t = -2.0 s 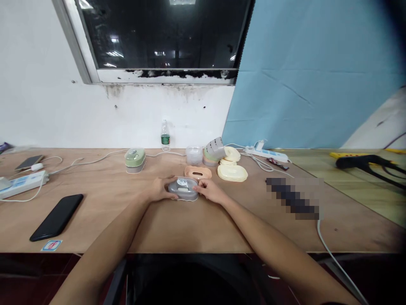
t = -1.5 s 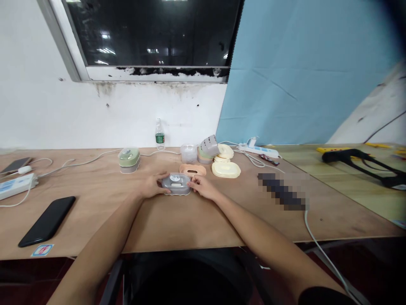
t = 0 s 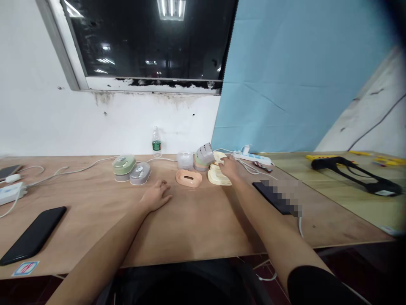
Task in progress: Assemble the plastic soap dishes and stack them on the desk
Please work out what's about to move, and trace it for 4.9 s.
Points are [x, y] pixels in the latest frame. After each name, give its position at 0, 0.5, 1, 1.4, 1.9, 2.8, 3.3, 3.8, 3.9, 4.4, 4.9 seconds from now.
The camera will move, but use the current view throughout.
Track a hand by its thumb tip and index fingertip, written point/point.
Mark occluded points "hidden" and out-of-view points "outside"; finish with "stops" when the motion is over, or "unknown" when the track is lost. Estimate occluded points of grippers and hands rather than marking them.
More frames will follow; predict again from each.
pink slotted soap tray: [188, 178] [188, 178] [188, 178] [188, 178] [188, 178] [178, 182] [180, 196] stops
cream soap dish base: [218, 175] [216, 175] [217, 174] [209, 168] [174, 191] [178, 198] hidden hidden hidden hidden hidden
clear soap dish lid: hidden hidden hidden hidden hidden hidden hidden [183, 158] [183, 158] [175, 180] [179, 191]
left hand: [170, 196]/[170, 188] [170, 196]/[170, 189] [169, 196]/[169, 189] [170, 195]/[168, 183] [165, 185]/[168, 183] [167, 187]/[166, 174] [169, 191]/[165, 197] [169, 190]/[167, 186] [169, 190]/[167, 187] [164, 181]/[159, 168] [170, 184]/[171, 189]
right hand: [220, 163]/[221, 160] [210, 172]/[211, 170] [210, 179]/[212, 181] [205, 172]/[207, 175] [187, 186]/[189, 192] [189, 187]/[191, 180] [185, 188]/[186, 188] [184, 161]/[185, 155] [185, 161]/[185, 158] [185, 176]/[187, 180] [187, 187]/[198, 199]

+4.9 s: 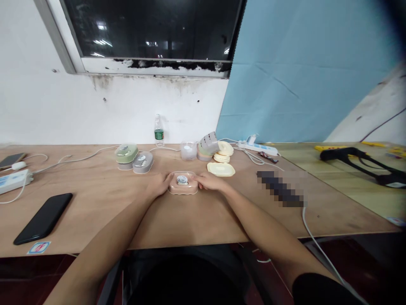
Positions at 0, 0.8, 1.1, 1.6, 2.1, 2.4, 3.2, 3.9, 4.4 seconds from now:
pink slotted soap tray: [183, 186] [184, 185] [184, 183] [179, 176] [140, 155] stops
clear soap dish lid: [183, 180] [184, 179] [183, 178] [179, 172] [140, 151] stops
cream soap dish base: [221, 169] [221, 169] [221, 169] [221, 169] [221, 169] [221, 169] [221, 169] [209, 173] [183, 180]
left hand: [174, 173]/[175, 178] [174, 171]/[171, 183] [174, 174]/[173, 171] [173, 188]/[171, 164] [146, 164]/[128, 151] [149, 162]/[130, 153] [163, 169]/[162, 163] [175, 183]/[174, 176] [177, 187]/[177, 178]
right hand: [191, 175]/[201, 187] [193, 177]/[202, 189] [193, 175]/[201, 186] [195, 169]/[198, 181] [191, 179]/[194, 181] [191, 180]/[193, 181] [230, 156]/[229, 156] [216, 168]/[218, 170] [199, 180]/[197, 177]

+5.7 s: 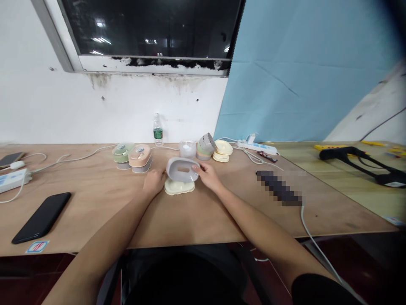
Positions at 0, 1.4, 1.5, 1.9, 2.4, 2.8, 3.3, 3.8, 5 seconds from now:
gray slotted soap tray: [183, 169] [182, 182] [182, 183] [183, 183] [184, 182] [184, 183] [184, 181] [182, 182] [120, 147]
clear soap dish lid: [188, 147] [186, 149] [186, 149] [187, 145] [183, 167] [184, 176] [183, 176] [182, 177] [119, 143]
left hand: [166, 173]/[169, 172] [172, 175]/[173, 178] [172, 175]/[173, 178] [175, 179]/[174, 176] [172, 173]/[167, 161] [173, 177]/[172, 171] [177, 188]/[175, 170] [177, 192]/[174, 170] [125, 147]/[106, 143]
right hand: [193, 167]/[193, 169] [187, 155]/[188, 148] [187, 155]/[188, 149] [189, 155]/[194, 155] [196, 164]/[196, 175] [194, 172]/[202, 185] [193, 172]/[201, 185] [193, 174]/[199, 182] [192, 176]/[196, 180]

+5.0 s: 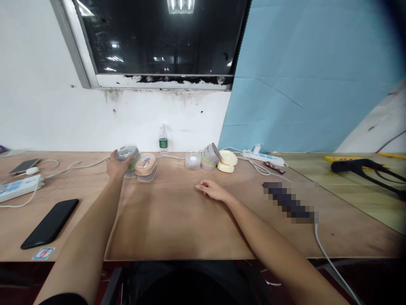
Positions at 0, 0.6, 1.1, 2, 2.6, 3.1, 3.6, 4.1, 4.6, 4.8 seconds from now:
cream soap dish base: [228, 157] [229, 157] [228, 158] [178, 189] [184, 192] [182, 195] hidden hidden hidden hidden
gray slotted soap tray: [213, 152] [213, 152] [213, 152] [213, 152] [213, 150] [184, 178] [183, 191] stops
clear soap dish lid: [193, 158] [193, 158] [193, 158] [193, 158] [193, 158] [193, 158] [193, 158] [192, 159] [190, 155] [185, 176]
left hand: [132, 155]/[114, 151] [146, 164]/[134, 155] [178, 193]/[179, 185] [171, 184]/[169, 175] [178, 194]/[177, 187] [171, 183]/[165, 166] [172, 186]/[173, 185] [173, 185]/[172, 185] [172, 182]/[167, 173] [170, 180]/[164, 166]
right hand: [196, 186]/[200, 190] [226, 165]/[226, 166] [228, 164]/[232, 158] [194, 193]/[186, 188] [210, 160]/[209, 156] [197, 175]/[200, 169] [192, 185]/[192, 188] [192, 164]/[194, 160] [194, 163]/[197, 162] [196, 173]/[197, 177]

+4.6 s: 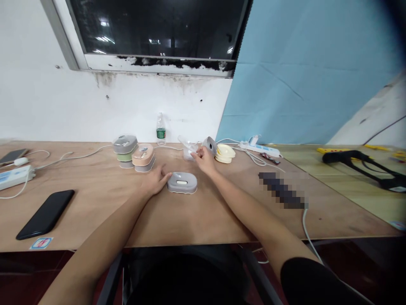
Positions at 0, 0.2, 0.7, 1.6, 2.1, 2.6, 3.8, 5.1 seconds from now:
gray slotted soap tray: [182, 182] [182, 183] [183, 183] [181, 182] [178, 173] [139, 152] stops
clear soap dish lid: [189, 146] [184, 166] [183, 175] [181, 176] [179, 168] [139, 147] stops
cream soap dish base: [226, 151] [226, 151] [226, 151] [226, 151] [226, 151] [226, 151] [226, 152] [183, 178]
left hand: [170, 173]/[166, 164] [169, 170]/[162, 156] [172, 169]/[171, 172] [172, 171]/[171, 173] [174, 185]/[170, 161] [146, 158]/[124, 145] [146, 156]/[128, 145] [176, 184]/[174, 178]
right hand: [193, 154]/[196, 153] [195, 164]/[196, 167] [190, 174]/[198, 185] [191, 172]/[198, 183] [194, 167]/[198, 180] [191, 172]/[198, 181] [226, 158]/[228, 155] [207, 157]/[208, 151]

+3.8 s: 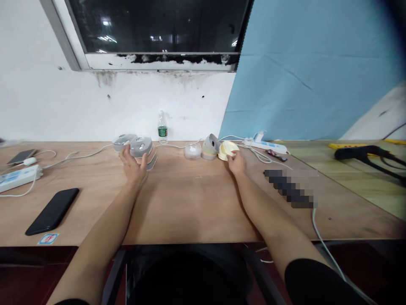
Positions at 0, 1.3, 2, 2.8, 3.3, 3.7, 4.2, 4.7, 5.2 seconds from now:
cream soap dish base: [229, 149] [184, 176] [187, 178] [188, 182] hidden hidden hidden hidden hidden
gray slotted soap tray: [213, 142] [213, 143] [216, 143] [184, 167] [188, 176] [188, 176] [188, 176] [187, 178] [185, 180]
clear soap dish lid: [193, 151] [193, 151] [193, 151] [193, 151] [193, 151] [192, 151] [192, 159] [187, 173] [185, 174]
left hand: [147, 155]/[129, 144] [177, 182]/[176, 176] [178, 185]/[178, 179] [172, 168]/[171, 161] [177, 174]/[177, 172] [181, 177]/[176, 166] [186, 188]/[177, 163] [184, 186]/[178, 167] [181, 187]/[176, 169]
right hand: [229, 156]/[232, 152] [209, 154]/[211, 149] [214, 154]/[221, 152] [195, 162]/[200, 172] [195, 159]/[199, 160] [195, 155]/[194, 154] [201, 161]/[202, 165] [196, 170]/[203, 180] [193, 172]/[203, 181]

